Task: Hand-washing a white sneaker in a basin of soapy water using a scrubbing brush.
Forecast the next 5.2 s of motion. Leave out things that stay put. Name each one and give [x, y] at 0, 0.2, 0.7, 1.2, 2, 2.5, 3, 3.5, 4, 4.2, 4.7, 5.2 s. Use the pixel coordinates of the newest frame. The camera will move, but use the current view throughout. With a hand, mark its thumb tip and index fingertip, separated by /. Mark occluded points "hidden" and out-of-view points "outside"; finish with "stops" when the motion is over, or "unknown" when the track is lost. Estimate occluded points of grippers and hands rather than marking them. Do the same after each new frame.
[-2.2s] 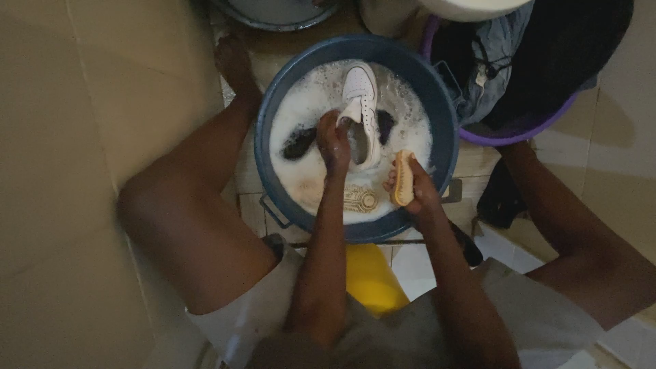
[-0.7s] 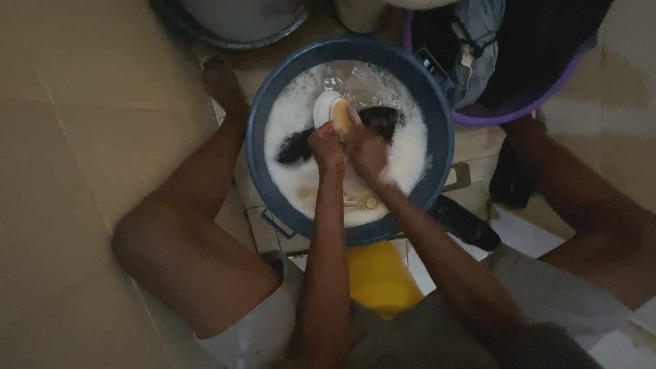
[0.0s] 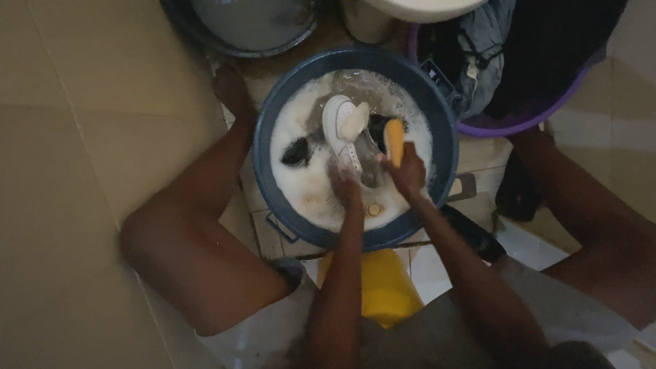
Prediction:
white sneaker: [350, 139] [349, 122] [352, 123] [364, 96] [356, 106] [357, 113] [353, 114] [357, 117] [362, 114] [364, 118] [373, 124] [382, 126]
orange scrubbing brush: [395, 142] [391, 137] [390, 151] [391, 156] [372, 147] [358, 152] [353, 159] [350, 164] [358, 155] [356, 170] [353, 169] [373, 173]
left hand: [346, 167]/[338, 166] [353, 173]/[346, 170] [309, 147]/[333, 140] [345, 116]/[328, 109] [355, 149]/[318, 125] [326, 113]/[330, 121] [330, 119]/[333, 124] [336, 128]/[337, 135] [352, 127]/[337, 139] [351, 120]/[347, 135] [355, 121]/[339, 129] [368, 121]/[338, 138]
right hand: [377, 158]/[400, 144] [378, 148]/[397, 136] [371, 155]/[379, 153] [372, 152]/[376, 148] [368, 164]/[371, 159] [361, 163]/[361, 144] [356, 173]/[351, 147] [351, 175]/[350, 154] [345, 148]/[358, 128] [360, 166]/[358, 161] [356, 172]/[355, 154] [374, 166]/[381, 180]

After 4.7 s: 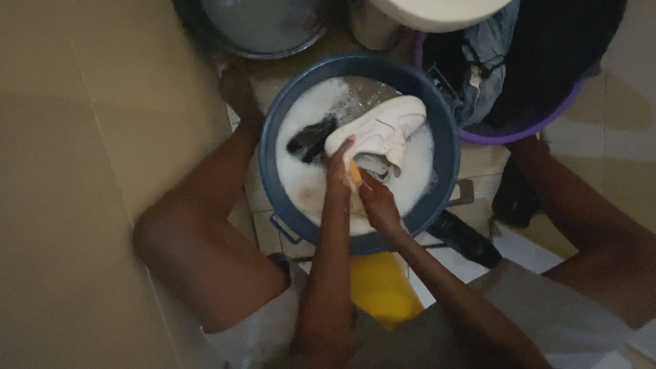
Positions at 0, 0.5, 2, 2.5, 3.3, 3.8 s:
orange scrubbing brush: [356, 175] [374, 180] [370, 171] [396, 162] [368, 161] [366, 156]
left hand: [359, 130]/[343, 137] [372, 130]/[341, 146] [350, 131]/[356, 146] [347, 137]/[343, 157] [354, 138]/[340, 156] [360, 142]/[356, 149]
right hand: [359, 178]/[358, 161] [375, 173]/[381, 187] [376, 191]/[378, 168] [398, 172]/[398, 152] [366, 170]/[371, 158] [359, 151]/[359, 160]

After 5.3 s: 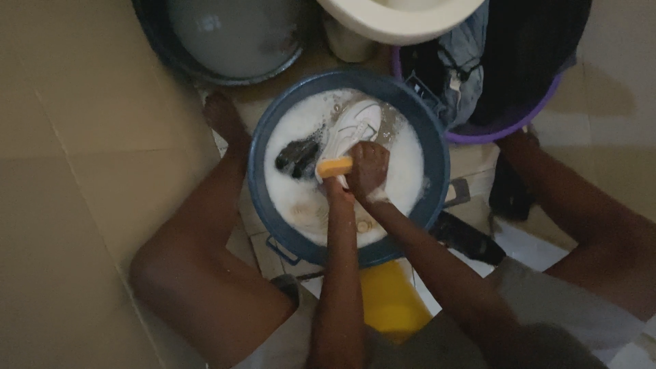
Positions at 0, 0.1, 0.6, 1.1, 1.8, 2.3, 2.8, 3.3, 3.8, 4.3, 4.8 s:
orange scrubbing brush: [338, 167] [334, 162] [421, 99] [357, 176] [352, 177] [366, 165] [348, 175] [344, 164] [384, 163] [398, 150] [404, 115]
left hand: [319, 152]/[330, 160] [320, 155]/[331, 164] [359, 173]/[321, 156] [323, 149]/[330, 154] [323, 147]/[332, 152] [326, 147]/[332, 154] [325, 145]/[331, 158] [318, 146]/[317, 159] [344, 165]/[338, 160] [366, 147]/[361, 145] [363, 133]/[346, 104]
right hand: [348, 162]/[357, 148] [346, 150]/[351, 144] [408, 111]/[433, 94] [368, 191]/[368, 168] [366, 186]/[360, 162] [360, 170]/[371, 174] [349, 165]/[348, 166] [339, 174]/[346, 167] [385, 166]/[389, 167] [384, 165]/[394, 150] [388, 122]/[408, 111]

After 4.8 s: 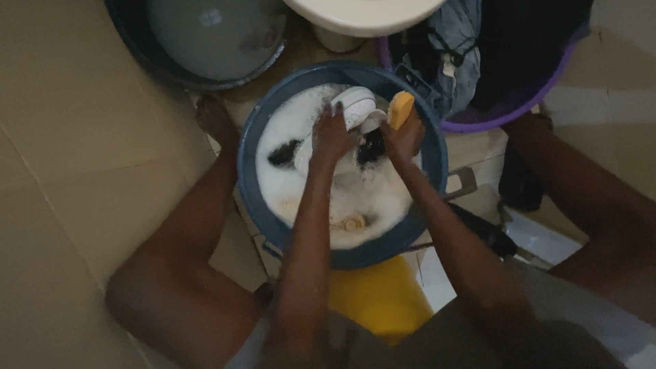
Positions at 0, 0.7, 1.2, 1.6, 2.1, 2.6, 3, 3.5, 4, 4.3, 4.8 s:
white sneaker: [337, 125] [340, 149] [332, 169] [330, 146] [327, 142] [327, 152] [336, 147] [336, 150] [336, 146] [332, 142] [330, 141]
orange scrubbing brush: [400, 111] [368, 116] [334, 117] [319, 152] [323, 143] [336, 129] [316, 157] [383, 165] [374, 157] [370, 165] [341, 169]
left hand: [358, 133]/[339, 103] [334, 126]/[318, 119] [331, 143]/[323, 133] [313, 139]/[319, 142] [318, 148]/[313, 143] [324, 141]/[315, 136] [311, 142]/[313, 137] [342, 180]/[321, 176] [335, 177]/[322, 168] [331, 172]/[313, 170] [304, 156]/[321, 162]
right hand: [384, 119]/[404, 105] [351, 130]/[365, 119] [332, 139]/[333, 119] [323, 163]/[329, 140] [330, 160]/[334, 140] [335, 144]/[337, 124] [326, 160]/[330, 138] [370, 176]/[394, 162] [356, 178]/[371, 165] [359, 178]/[368, 165] [347, 177]/[345, 160]

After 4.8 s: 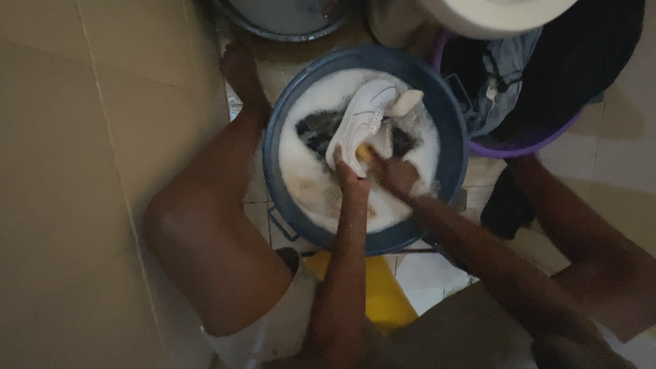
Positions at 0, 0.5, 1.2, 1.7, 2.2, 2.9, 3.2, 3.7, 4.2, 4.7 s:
white sneaker: [363, 125] [367, 129] [365, 128] [368, 123] [382, 133] [388, 128] [398, 126] [393, 175] [357, 167] [356, 149]
orange scrubbing brush: [366, 155] [371, 157] [355, 169] [360, 166] [363, 171] [358, 173] [368, 179] [353, 205] [380, 187] [382, 165]
left hand: [337, 131]/[344, 144] [342, 128]/[342, 134] [337, 121]/[333, 140] [346, 126]/[349, 143] [355, 124]/[354, 135] [365, 126]/[363, 133] [377, 126]/[367, 133] [379, 170]/[339, 159] [338, 174]/[314, 184] [339, 160]/[324, 178]
right hand: [372, 164]/[371, 148] [364, 146]/[375, 152] [358, 172]/[357, 159] [357, 160]/[350, 162] [354, 182]/[352, 163] [364, 175]/[357, 161] [375, 187]/[368, 169] [355, 194]/[353, 183] [362, 209]/[370, 194] [373, 194]/[377, 173]

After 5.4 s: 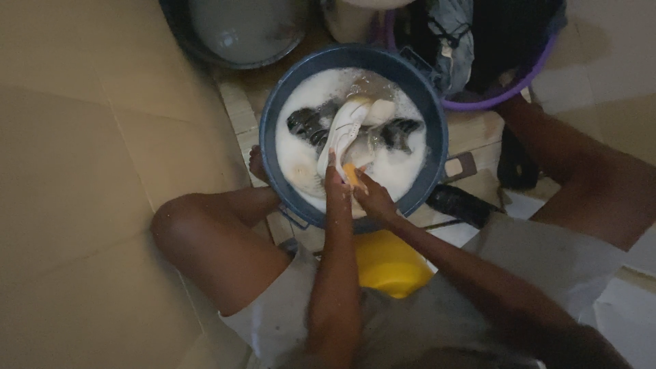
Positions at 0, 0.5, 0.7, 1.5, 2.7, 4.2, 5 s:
white sneaker: [345, 135] [357, 126] [351, 135] [353, 123] [353, 119] [337, 113] [355, 85]
orange scrubbing brush: [354, 176] [362, 151] [359, 164] [384, 150] [379, 113] [401, 84] [413, 105]
left hand: [333, 146]/[343, 151] [340, 142]/[352, 151] [342, 139]/[337, 156] [349, 143]/[336, 141] [328, 143]/[347, 146] [330, 125]/[344, 113] [366, 113]/[332, 69]
right hand: [355, 184]/[357, 166] [359, 158]/[363, 145] [360, 170]/[366, 151] [383, 161]/[391, 140] [371, 132]/[385, 120] [371, 109]/[384, 93] [391, 105]/[391, 94]

